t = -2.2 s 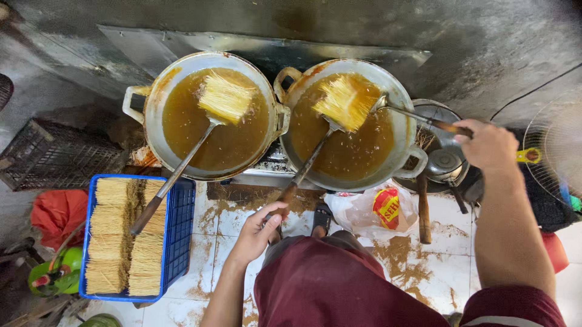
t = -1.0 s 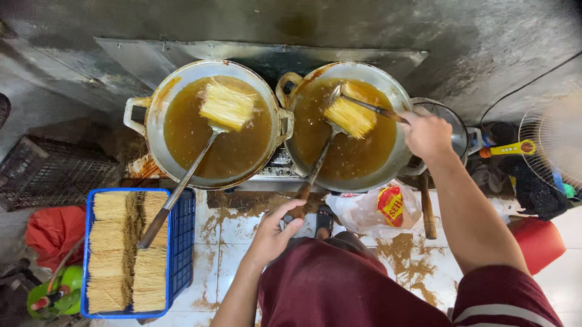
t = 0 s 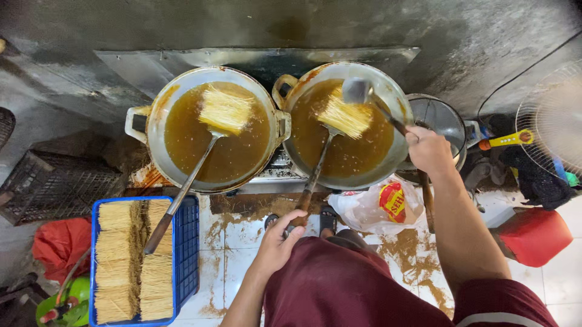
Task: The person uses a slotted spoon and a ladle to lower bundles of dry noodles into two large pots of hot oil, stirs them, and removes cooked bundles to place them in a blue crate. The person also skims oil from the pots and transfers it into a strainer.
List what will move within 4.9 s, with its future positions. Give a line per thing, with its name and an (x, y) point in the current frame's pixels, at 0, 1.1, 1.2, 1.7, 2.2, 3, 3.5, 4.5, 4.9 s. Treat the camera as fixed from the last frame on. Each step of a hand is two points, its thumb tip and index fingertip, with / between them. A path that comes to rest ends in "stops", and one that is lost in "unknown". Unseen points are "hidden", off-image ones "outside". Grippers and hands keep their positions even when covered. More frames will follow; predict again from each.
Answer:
metal ladle with wooden handle: (387, 114) (379, 133) (386, 126) (408, 122) (421, 136) (363, 127) (365, 121) (387, 103) (390, 107)
long slotted spoon with wooden handle: (316, 174) (315, 174) (316, 173) (321, 173) (319, 171) (305, 175) (303, 184) (305, 168) (302, 162)
bundle of noodle sticks: (346, 115) (345, 115) (347, 114) (353, 112) (359, 107) (352, 100) (354, 97) (343, 109) (344, 113)
left hand: (302, 229)/(304, 214) (298, 229)/(301, 214) (297, 229)/(300, 213) (303, 231)/(305, 217) (305, 219)/(294, 199) (297, 209)/(282, 197) (295, 225)/(280, 213) (298, 194)/(281, 199) (290, 190)/(278, 192)
right hand: (409, 135)/(408, 128) (398, 148)/(398, 143) (406, 146)/(405, 139) (438, 146)/(441, 140) (452, 152)/(452, 141) (383, 145)/(379, 142) (386, 135)/(385, 134) (407, 106)/(422, 106) (412, 110)/(423, 111)

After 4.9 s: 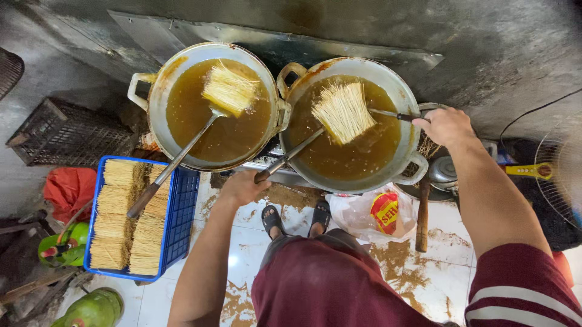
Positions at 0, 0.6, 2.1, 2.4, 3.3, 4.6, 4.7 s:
metal ladle with wooden handle: (393, 114) (397, 115) (422, 167) (398, 152) (237, 123) (229, 90) (227, 94)
long slotted spoon with wooden handle: (288, 156) (293, 157) (287, 189) (263, 179) stops
long slotted spoon with wooden handle: (176, 162) (176, 162) (176, 162) (176, 162) (194, 169) (185, 153) (184, 154)
bundle of noodle sticks: (230, 89) (230, 89) (230, 89) (230, 89) (244, 97) (239, 88) (238, 91)
left hand: (271, 183)/(261, 182) (269, 184)/(256, 188) (267, 235)/(271, 214) (240, 250)/(247, 212) (161, 221)/(164, 192) (157, 219)/(165, 193) (154, 219)/(164, 193)
right hand: (414, 122)/(426, 125) (416, 121)/(430, 122) (443, 203)/(454, 195) (406, 196)/(417, 189) (256, 144)/(259, 135) (235, 113)/(243, 102) (234, 120)/(241, 106)

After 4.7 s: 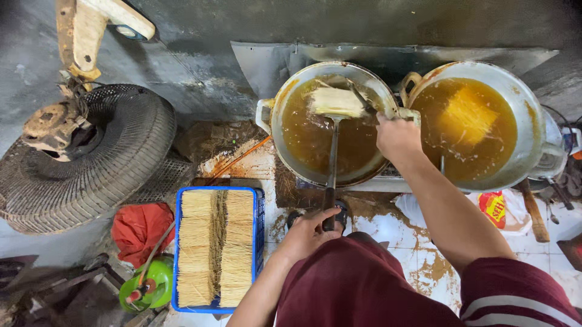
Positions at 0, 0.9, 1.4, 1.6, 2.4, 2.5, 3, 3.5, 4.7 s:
metal ladle with wooden handle: (366, 104) (358, 136) (366, 102) (372, 97) (368, 123) (365, 130) (372, 112) (369, 98) (370, 112)
long slotted spoon with wooden handle: (332, 168) (323, 175) (324, 173) (324, 169) (320, 180) (320, 179) (319, 175) stops
left hand: (338, 237)/(337, 209) (327, 241)/(329, 214) (328, 242)/(329, 214) (325, 237)/(326, 210) (321, 250)/(321, 222) (322, 248)/(323, 220) (323, 239)/(322, 210) (320, 236)/(319, 210) (327, 237)/(326, 206)
right hand: (379, 129)/(380, 115) (370, 159)/(371, 148) (371, 107)/(375, 102) (382, 107)/(382, 103) (391, 132)/(387, 128) (384, 145)/(382, 141) (391, 133)/(391, 125) (380, 105)/(381, 102) (388, 133)/(388, 124)

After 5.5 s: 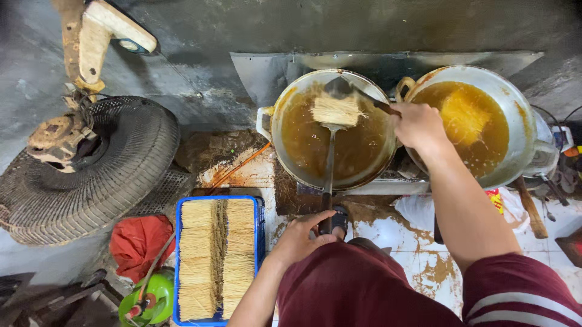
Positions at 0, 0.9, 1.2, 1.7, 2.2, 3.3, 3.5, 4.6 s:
metal ladle with wooden handle: (372, 100) (369, 98) (371, 96) (361, 112) (360, 118) (364, 120) (370, 101) (376, 96)
long slotted spoon with wooden handle: (328, 177) (328, 180) (325, 176) (321, 181) (317, 185) (324, 180) stops
bundle of noodle sticks: (336, 110) (336, 109) (337, 105) (331, 117) (326, 120) (330, 114) (337, 110) (344, 111)
left hand: (336, 241)/(333, 212) (335, 248)/(331, 220) (331, 244)/(326, 217) (326, 243)/(322, 219) (325, 244)/(324, 221) (330, 241)/(326, 221) (333, 239)/(331, 219) (327, 244)/(325, 227)
right hand: (395, 116)/(391, 108) (377, 106)/(379, 99) (388, 104)/(386, 103) (376, 118)/(378, 119) (379, 128)/(379, 122) (381, 129)/(381, 124) (391, 116)/(389, 113) (398, 105)/(396, 102)

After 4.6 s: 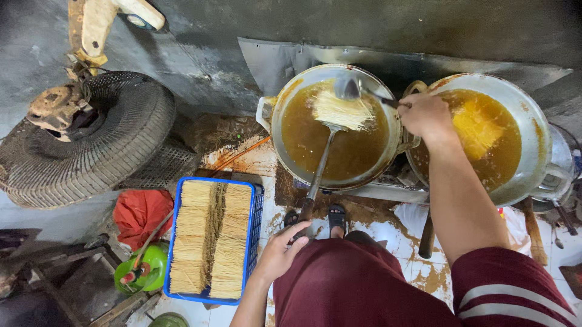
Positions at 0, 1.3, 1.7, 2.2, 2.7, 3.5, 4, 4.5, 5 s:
metal ladle with wooden handle: (378, 97) (420, 126) (419, 145) (418, 143) (413, 121) (326, 95) (356, 92) (374, 117) (383, 101)
long slotted spoon with wooden handle: (317, 177) (317, 176) (317, 177) (313, 173) (308, 173) (302, 176) (301, 177) (316, 175) (316, 173)
bundle of noodle sticks: (342, 109) (342, 107) (341, 108) (338, 107) (336, 104) (330, 107) (335, 108) (342, 108) (337, 105)
left hand: (307, 240)/(309, 222) (306, 233)/(309, 216) (309, 230)/(311, 214) (302, 224)/(302, 208) (292, 225)/(294, 210) (283, 238)/(286, 222) (284, 231)/(287, 214) (306, 234)/(308, 214) (306, 234)/(307, 215)
right hand: (400, 108)/(398, 106) (455, 141)/(453, 129) (451, 160)/(452, 148) (447, 161)/(449, 151) (441, 137)/(440, 127) (352, 99)/(347, 93) (383, 110)/(386, 102) (393, 131)/(395, 129) (407, 115)/(412, 111)

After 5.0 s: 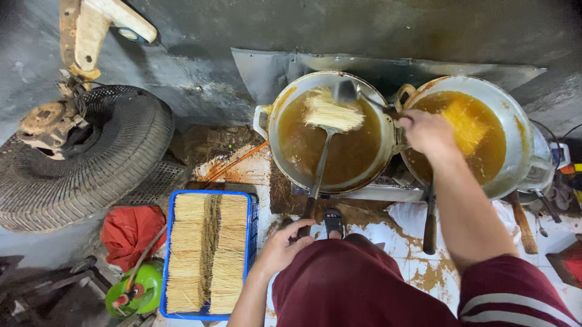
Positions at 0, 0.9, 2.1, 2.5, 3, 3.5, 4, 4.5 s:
metal ladle with wooden handle: (379, 107) (409, 125) (512, 152) (549, 184) (552, 163) (508, 129) (509, 141) (512, 152)
long slotted spoon with wooden handle: (431, 202) (431, 202) (431, 202) (444, 209) (441, 195) (420, 183) (433, 173) (428, 177)
long slotted spoon with wooden handle: (317, 179) (316, 181) (295, 187) stops
bundle of noodle sticks: (464, 127) (464, 127) (464, 127) (464, 127) (466, 136) (448, 134) (444, 136) (444, 145)
bundle of noodle sticks: (333, 112) (332, 112) (311, 111) stops
left hand: (312, 241)/(312, 222) (305, 245)/(307, 227) (367, 262)/(353, 231) (436, 242)/(432, 219) (424, 229)/(419, 210) (410, 211)/(393, 211) (422, 195)/(394, 197) (409, 201)/(385, 202)
right hand: (403, 119)/(407, 115) (441, 138)/(438, 129) (535, 197)/(543, 187) (574, 222)/(581, 213) (565, 194)/(571, 185) (533, 140)/(532, 137) (532, 145)/(545, 146) (540, 162)/(547, 164)

